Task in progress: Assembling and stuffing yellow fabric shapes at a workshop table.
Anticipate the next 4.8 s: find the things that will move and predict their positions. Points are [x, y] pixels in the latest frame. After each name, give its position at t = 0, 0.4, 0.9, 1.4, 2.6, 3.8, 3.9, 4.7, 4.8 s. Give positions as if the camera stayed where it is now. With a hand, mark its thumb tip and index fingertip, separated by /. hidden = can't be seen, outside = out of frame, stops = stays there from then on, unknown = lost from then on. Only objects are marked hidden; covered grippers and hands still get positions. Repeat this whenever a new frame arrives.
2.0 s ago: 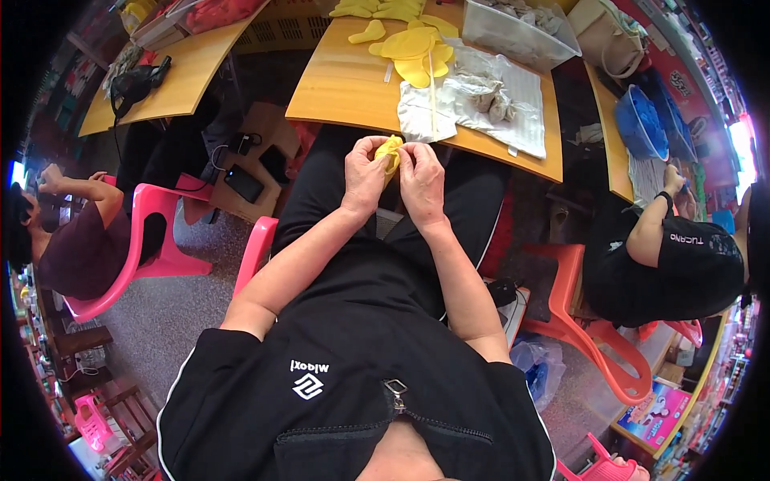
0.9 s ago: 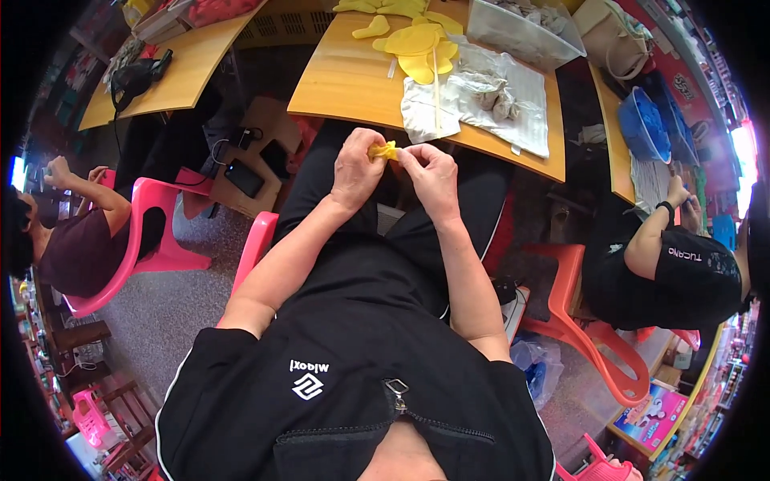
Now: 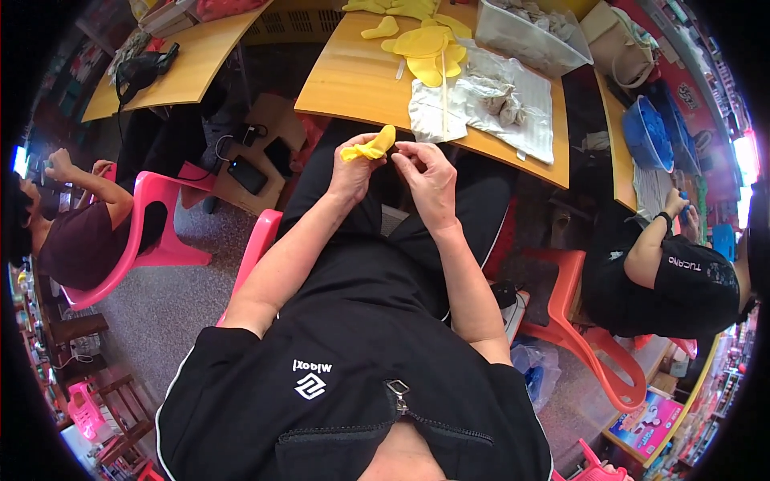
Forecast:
yellow sewn fabric shape: [371, 146] [390, 153] [398, 156] [393, 144] [379, 137] [374, 147] [384, 156] [381, 164] [381, 164]
left hand: [377, 142]/[382, 135] [393, 147]/[396, 141] [398, 156]/[407, 154] [379, 132]/[387, 131] [376, 139]/[380, 134] [370, 135]/[379, 135] [382, 146]/[388, 147] [374, 146]/[386, 151] [373, 145]/[384, 150]

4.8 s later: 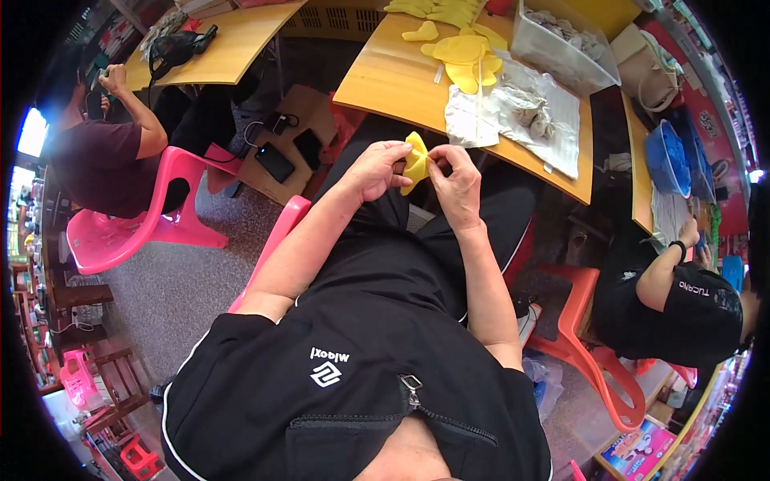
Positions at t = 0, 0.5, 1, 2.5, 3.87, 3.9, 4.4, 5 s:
yellow sewn fabric shape: [415, 162] [407, 154] [421, 166] [378, 137] [376, 143] [373, 142] [375, 148] [383, 139]
thin wooden stick: [479, 95] [479, 95] [479, 95] [404, 171] [393, 172] [392, 171] [393, 176] [396, 167]
left hand: [408, 143]/[418, 150] [400, 138]/[408, 145] [420, 160]/[420, 163] [376, 128]/[385, 132] [372, 124]/[389, 133] [370, 124]/[387, 132] [371, 130]/[388, 141] [366, 124]/[384, 123]
right hand: [431, 163]/[432, 154] [437, 153]/[442, 148] [450, 146]/[445, 145] [422, 196]/[421, 186] [411, 187]/[400, 195] [410, 188]/[399, 196] [406, 189]/[397, 195] [411, 180]/[404, 200]

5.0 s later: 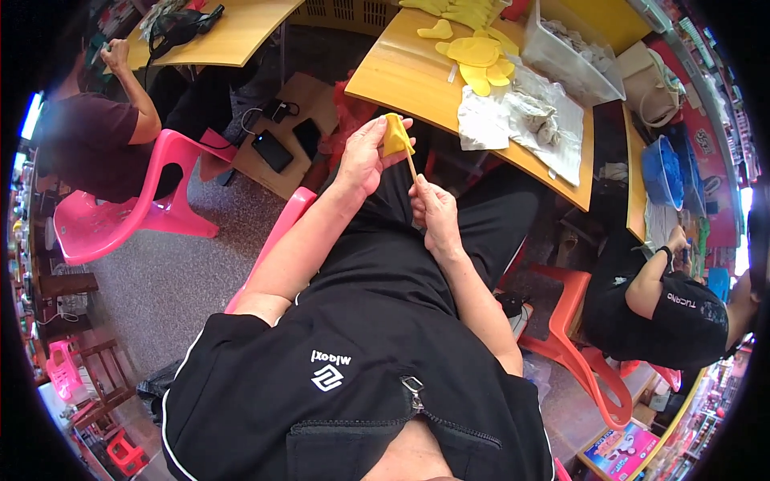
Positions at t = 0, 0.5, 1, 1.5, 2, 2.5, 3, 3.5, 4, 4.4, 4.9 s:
yellow sewn fabric shape: [396, 135] [397, 138] [396, 142] [399, 137] [412, 137] [419, 134] [399, 142] [416, 132] [408, 140] [401, 139] [396, 142]
thin wooden stick: [410, 164] [412, 166] [409, 172] [415, 167] [418, 171] [433, 158] [414, 167] [423, 163] [420, 162] [415, 168] [413, 168]
left hand: [381, 118]/[398, 118] [383, 119]/[400, 121] [394, 127]/[406, 131] [384, 118]/[399, 121] [384, 126]/[390, 126] [403, 148]/[406, 146] [396, 113]/[405, 113] [399, 101]/[409, 105] [394, 111]/[399, 113] [388, 116]/[396, 113] [391, 123]/[395, 122]
right hand: [422, 178]/[414, 197] [423, 177]/[416, 197] [418, 179]/[412, 199] [425, 177]/[417, 198] [427, 182]/[425, 194] [439, 165]/[426, 172] [425, 173]/[416, 184] [435, 169]/[427, 188] [429, 172]/[425, 190] [425, 177]/[416, 197] [422, 177]/[413, 194]

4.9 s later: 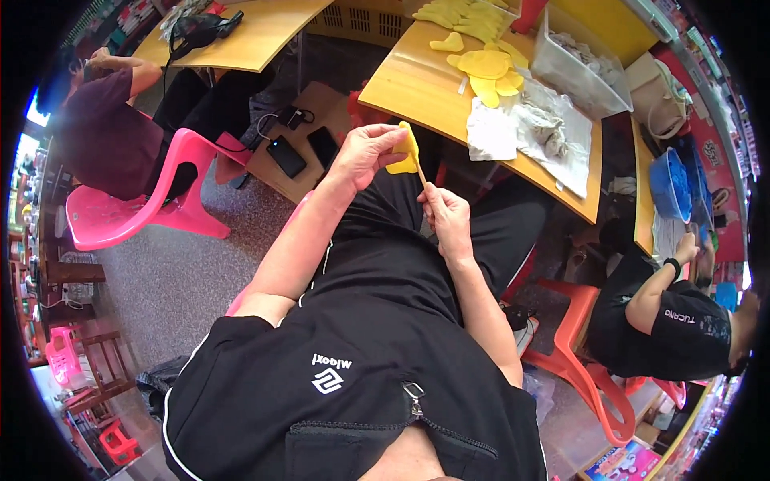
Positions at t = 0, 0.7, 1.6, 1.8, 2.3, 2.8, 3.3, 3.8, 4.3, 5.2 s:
yellow sewn fabric shape: [405, 150] [430, 140] [440, 144] [424, 143] [442, 119] [479, 112] [460, 109] [460, 116] [460, 115] [451, 122]
thin wooden stick: [421, 176] [444, 164] [451, 166] [437, 158] [445, 147] [478, 133] [468, 144] [466, 146] [470, 148] [463, 152]
left hand: [401, 131]/[405, 130] [397, 124]/[405, 123] [436, 111]/[441, 116] [422, 110]/[424, 117] [425, 94]/[434, 97] [427, 86]/[434, 83] [451, 84]/[459, 90] [456, 96]/[458, 102] [457, 93]/[461, 101] [448, 99]/[456, 110]
right hand: [430, 185]/[420, 202] [448, 180]/[435, 196] [459, 173]/[446, 191] [445, 164]/[431, 181] [454, 158]/[441, 175] [486, 143]/[469, 161] [474, 148]/[461, 167] [471, 151]/[461, 169] [477, 158]/[464, 176] [470, 164]/[461, 181]

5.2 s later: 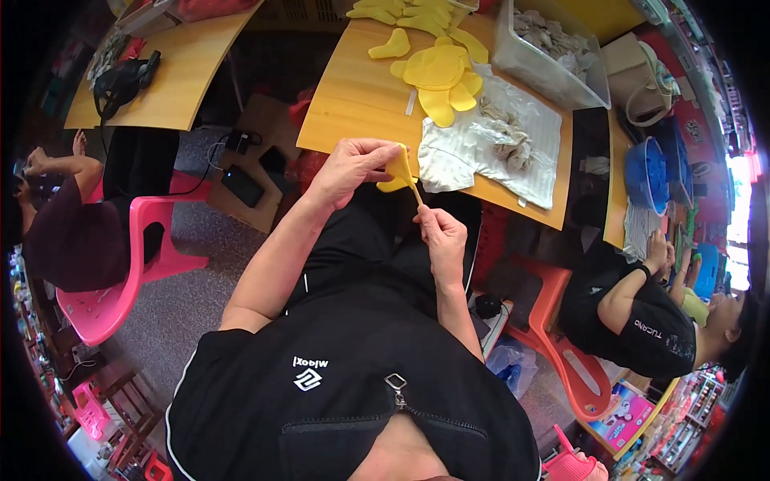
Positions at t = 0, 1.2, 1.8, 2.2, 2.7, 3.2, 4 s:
left hand: [392, 144]/[403, 149] [399, 155]/[407, 158] [399, 179]/[400, 177] [387, 195]/[379, 186] [399, 150]/[408, 155] [390, 158]/[392, 162] [385, 170]/[386, 180]

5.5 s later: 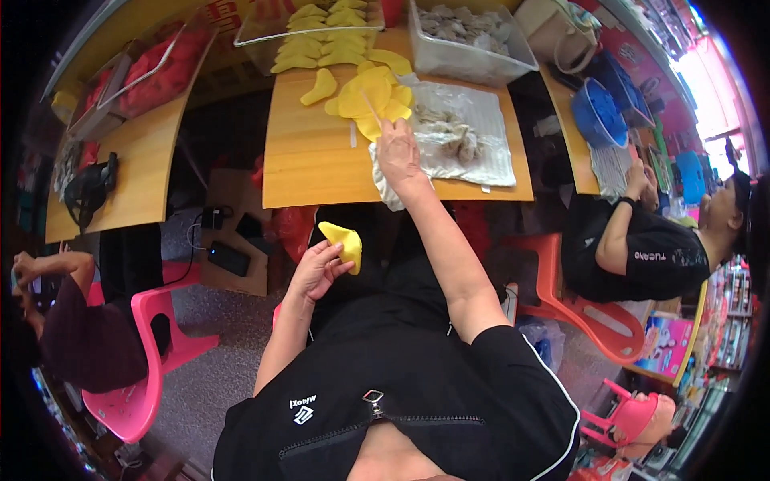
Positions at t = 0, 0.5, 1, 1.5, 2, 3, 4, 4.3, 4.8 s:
yellow sewn fabric shape: [344, 244] [342, 241] [349, 248] [348, 247] [347, 247] [396, 257] [371, 228] [371, 228] [376, 233]
thin wooden stick: [377, 117] [385, 136] stops
small clear plastic bag of filling: hidden [479, 138] [485, 137] [500, 144] [511, 139] [418, 240] [426, 232] [418, 238] [409, 235]
left hand: [338, 243]/[346, 239] [335, 239]/[343, 234] [342, 245]/[349, 242] [340, 244]/[348, 241] [339, 244]/[346, 242] [391, 254]/[402, 251] [364, 224]/[376, 220] [364, 223]/[376, 219] [372, 230]/[377, 226]
right hand: [385, 138]/[384, 128] [484, 141]/[491, 123] [477, 141]/[486, 148] [511, 139]/[508, 137] [502, 140]/[500, 137] [430, 240]/[414, 246] [422, 234]/[416, 225] [410, 241]/[404, 234] [401, 237]/[396, 230]

